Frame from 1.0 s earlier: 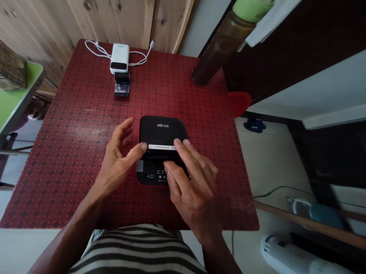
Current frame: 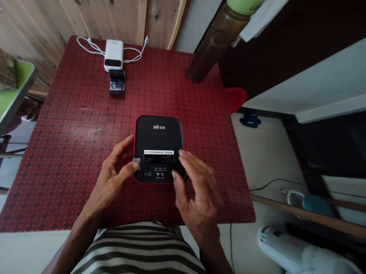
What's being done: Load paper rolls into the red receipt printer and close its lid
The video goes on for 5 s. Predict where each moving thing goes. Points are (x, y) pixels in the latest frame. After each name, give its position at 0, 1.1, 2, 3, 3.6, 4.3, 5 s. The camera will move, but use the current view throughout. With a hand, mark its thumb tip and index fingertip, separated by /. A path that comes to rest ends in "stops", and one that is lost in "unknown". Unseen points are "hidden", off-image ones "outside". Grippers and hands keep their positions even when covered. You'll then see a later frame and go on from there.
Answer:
black paper roll with thin white end: hidden (157, 147) hidden (212, 121) (185, 136) stops
right hand: (175, 171)/(176, 155) (181, 174)/(192, 152) (155, 141)/(151, 145) (204, 124)/(215, 121) (176, 137)/(182, 134) (181, 177)/(175, 167) (175, 166)/(174, 155)

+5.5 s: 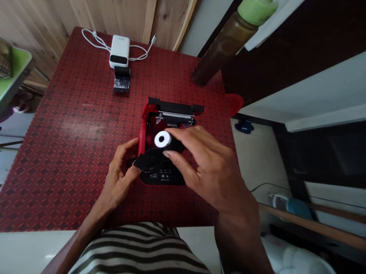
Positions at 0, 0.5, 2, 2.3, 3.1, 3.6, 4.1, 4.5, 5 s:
black lid of red receipt printer: (174, 111) (174, 111) (174, 111) (174, 111) (174, 111) (174, 111) (174, 111) (176, 110) (172, 133)
black paper roll with thick white end: (168, 142) (185, 161) (230, 150) (208, 153) (158, 146) (156, 148) (158, 146) (161, 144) (161, 144)
left hand: (145, 158)/(142, 140) (145, 159)/(142, 141) (144, 159)/(142, 141) (145, 159)/(142, 141) (145, 159)/(142, 141) (145, 159)/(142, 141) (137, 149)/(137, 136) (155, 103)/(157, 106) (153, 135)/(146, 115)
right hand: (167, 150)/(155, 139) (182, 171)/(174, 156) (209, 159)/(221, 144) (201, 160)/(202, 145) (163, 144)/(156, 148) (165, 150)/(148, 150) (162, 153)/(153, 159) (171, 160)/(159, 166) (174, 171)/(167, 169)

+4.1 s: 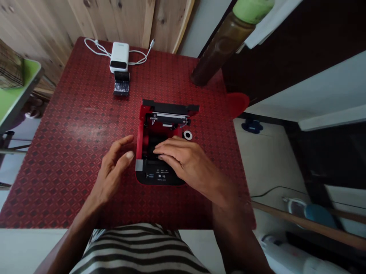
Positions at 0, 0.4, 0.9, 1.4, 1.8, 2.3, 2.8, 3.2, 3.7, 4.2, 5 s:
black lid of red receipt printer: (169, 112) (171, 111) (167, 133) (163, 136) (163, 137) (170, 112) stops
left hand: (134, 149)/(136, 137) (149, 104)/(153, 108) (148, 135)/(143, 116) (147, 148)/(141, 128) (146, 149)/(140, 131) (144, 161)/(140, 136) (142, 160)/(140, 137) (145, 160)/(141, 136) (143, 162)/(140, 138) stops
right hand: (159, 153)/(151, 159) (167, 159)/(156, 165) (170, 171)/(163, 169) (168, 169)/(161, 167) (170, 170)/(165, 161) (187, 176)/(192, 162) (184, 182)/(185, 164) (185, 181)/(186, 163) (171, 146)/(154, 143) (161, 152)/(159, 158) (157, 143)/(153, 146)

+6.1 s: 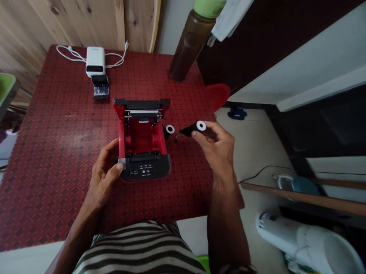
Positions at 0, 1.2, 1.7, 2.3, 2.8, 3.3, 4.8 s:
black paper roll with thin white end: (169, 131) (169, 131) (169, 128) (180, 139) (159, 189) (149, 155) (137, 143)
black paper roll with thick white end: (196, 128) (173, 160) (173, 160) (173, 160) (173, 160) hidden hidden
left hand: (123, 160)/(121, 140) (123, 159)/(122, 139) (124, 160)/(121, 139) (124, 159)/(122, 139) (124, 161)/(122, 140) (125, 161)/(123, 140) (118, 150)/(119, 135)
right hand: (191, 133)/(194, 127) (171, 137)/(171, 125) (167, 133)/(167, 127) (183, 153)/(169, 140) (163, 204)/(157, 185) (154, 164)/(149, 156) (144, 151)/(137, 155)

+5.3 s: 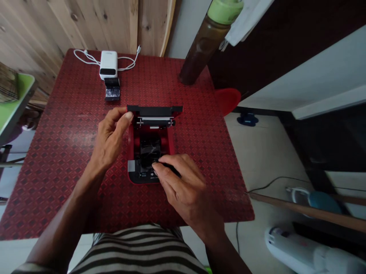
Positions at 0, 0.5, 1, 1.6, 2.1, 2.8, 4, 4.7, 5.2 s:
black lid of red receipt printer: (155, 115) (153, 129) (150, 137) (150, 139) (155, 113) stops
black paper roll with thin white end: (150, 148) (150, 148) (150, 148) (150, 148) (150, 148) (150, 148) (150, 148) (147, 146) (162, 143)
left hand: (130, 111)/(136, 116) (131, 132)/(127, 117) (136, 152)/(132, 133) (134, 152)/(131, 132) (136, 159)/(131, 135) stops
right hand: (162, 166)/(151, 167) (162, 170)/(151, 167) (159, 163)/(150, 162) (157, 165)/(150, 160) (170, 167)/(166, 155) (176, 167)/(172, 152) (175, 164)/(178, 147) (149, 140)/(141, 142) (163, 145)/(158, 142)

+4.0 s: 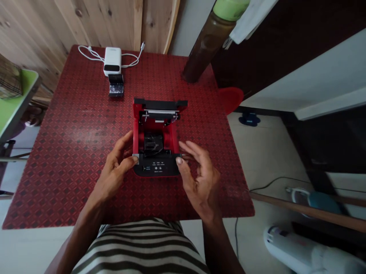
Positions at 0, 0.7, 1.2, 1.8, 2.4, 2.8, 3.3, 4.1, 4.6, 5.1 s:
black paper roll with thin white end: (153, 143) (150, 141) (167, 137) (183, 131) stops
black paper roll with thick white end: hidden hidden hidden (183, 161) (183, 161) (205, 160) (154, 139) (153, 142) (151, 142) (153, 139)
left hand: (138, 156)/(137, 132) (138, 155)/(135, 132) (138, 155)/(136, 133) (137, 155)/(135, 132) (136, 155)/(134, 132) (137, 154)/(135, 132) (139, 155)/(135, 134) (139, 156)/(136, 133) (139, 155)/(136, 134) (141, 119)/(139, 107)
right hand: (179, 158)/(182, 142) (153, 135)/(144, 138) (167, 139)/(163, 136) (177, 134)/(181, 129) (185, 166)/(179, 155) (194, 163)/(194, 154) (160, 142)/(151, 139) (156, 139)/(152, 144) (156, 146)/(140, 148) (159, 152)/(154, 157)

